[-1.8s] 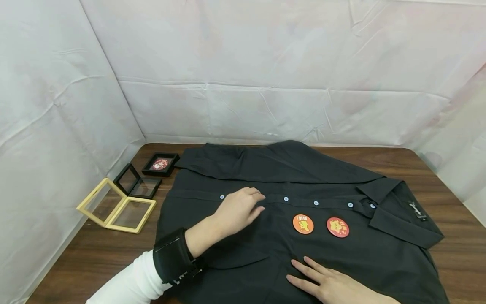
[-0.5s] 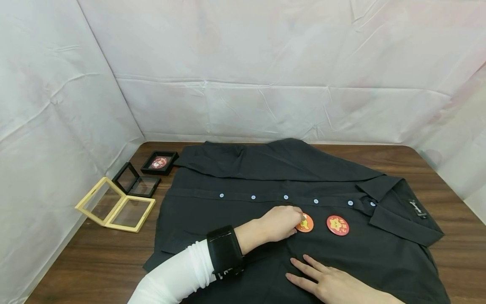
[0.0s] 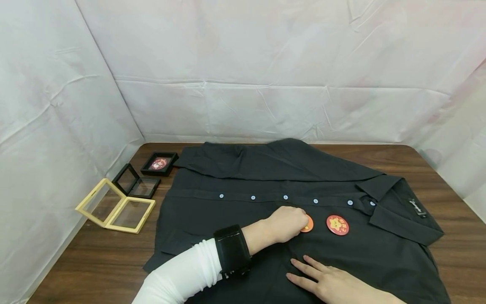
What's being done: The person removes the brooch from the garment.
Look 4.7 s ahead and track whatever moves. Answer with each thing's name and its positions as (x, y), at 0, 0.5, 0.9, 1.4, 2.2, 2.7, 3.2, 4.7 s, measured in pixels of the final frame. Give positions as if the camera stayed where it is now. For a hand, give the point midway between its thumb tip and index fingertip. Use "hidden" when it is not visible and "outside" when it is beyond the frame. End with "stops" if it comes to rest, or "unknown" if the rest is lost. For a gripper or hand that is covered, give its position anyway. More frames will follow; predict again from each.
round orange pin badge: (305, 223) (305, 222) (306, 219) (305, 216) (304, 210) (302, 206) stops
left hand: (299, 230) (301, 231) (300, 226) (304, 220) (303, 212) (301, 208) (298, 204) (295, 203)
right hand: (295, 299) (300, 299) (306, 289) (315, 267) (318, 222) (313, 210) (308, 207) (305, 207)

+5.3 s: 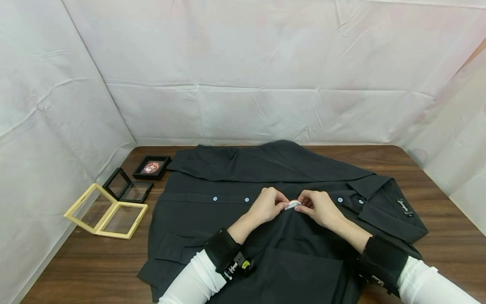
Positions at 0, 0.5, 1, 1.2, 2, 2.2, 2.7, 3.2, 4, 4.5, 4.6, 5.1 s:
round orange pin badge: (292, 204) (292, 205) (293, 205) (293, 205) (293, 205) (293, 205) (293, 207) (294, 208) (296, 214) (298, 216) stops
left hand: (289, 205) (289, 206) (290, 206) (290, 206) (289, 205) (289, 205) (290, 207) (291, 210) (294, 217) (295, 222) stops

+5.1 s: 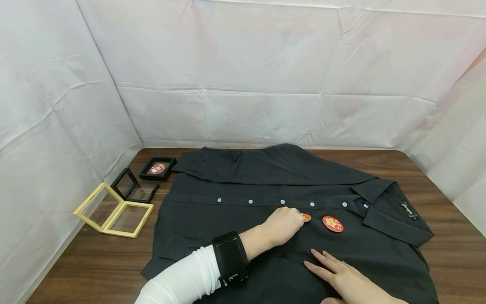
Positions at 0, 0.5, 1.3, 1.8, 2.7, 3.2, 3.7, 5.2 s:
round orange pin badge: (304, 217) (303, 216) (301, 208) (295, 203) (283, 195) stops
left hand: (299, 227) (300, 225) (298, 217) (290, 211) (280, 196) stops
right hand: (310, 285) (308, 288) (309, 293) (311, 290) (303, 227) (295, 201) (289, 192) (289, 193)

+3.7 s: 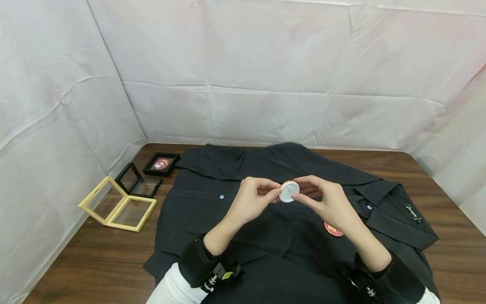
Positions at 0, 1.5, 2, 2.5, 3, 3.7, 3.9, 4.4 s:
round orange pin badge: (289, 192) (288, 193) (289, 194) (289, 193) (287, 195) (265, 195) (257, 196) (235, 198)
left hand: (282, 191) (281, 195) (282, 195) (282, 195) (279, 195) (261, 198) (253, 200) (231, 204)
right hand: (293, 191) (293, 193) (292, 193) (293, 192) (292, 192) (296, 212) (298, 222) (310, 254)

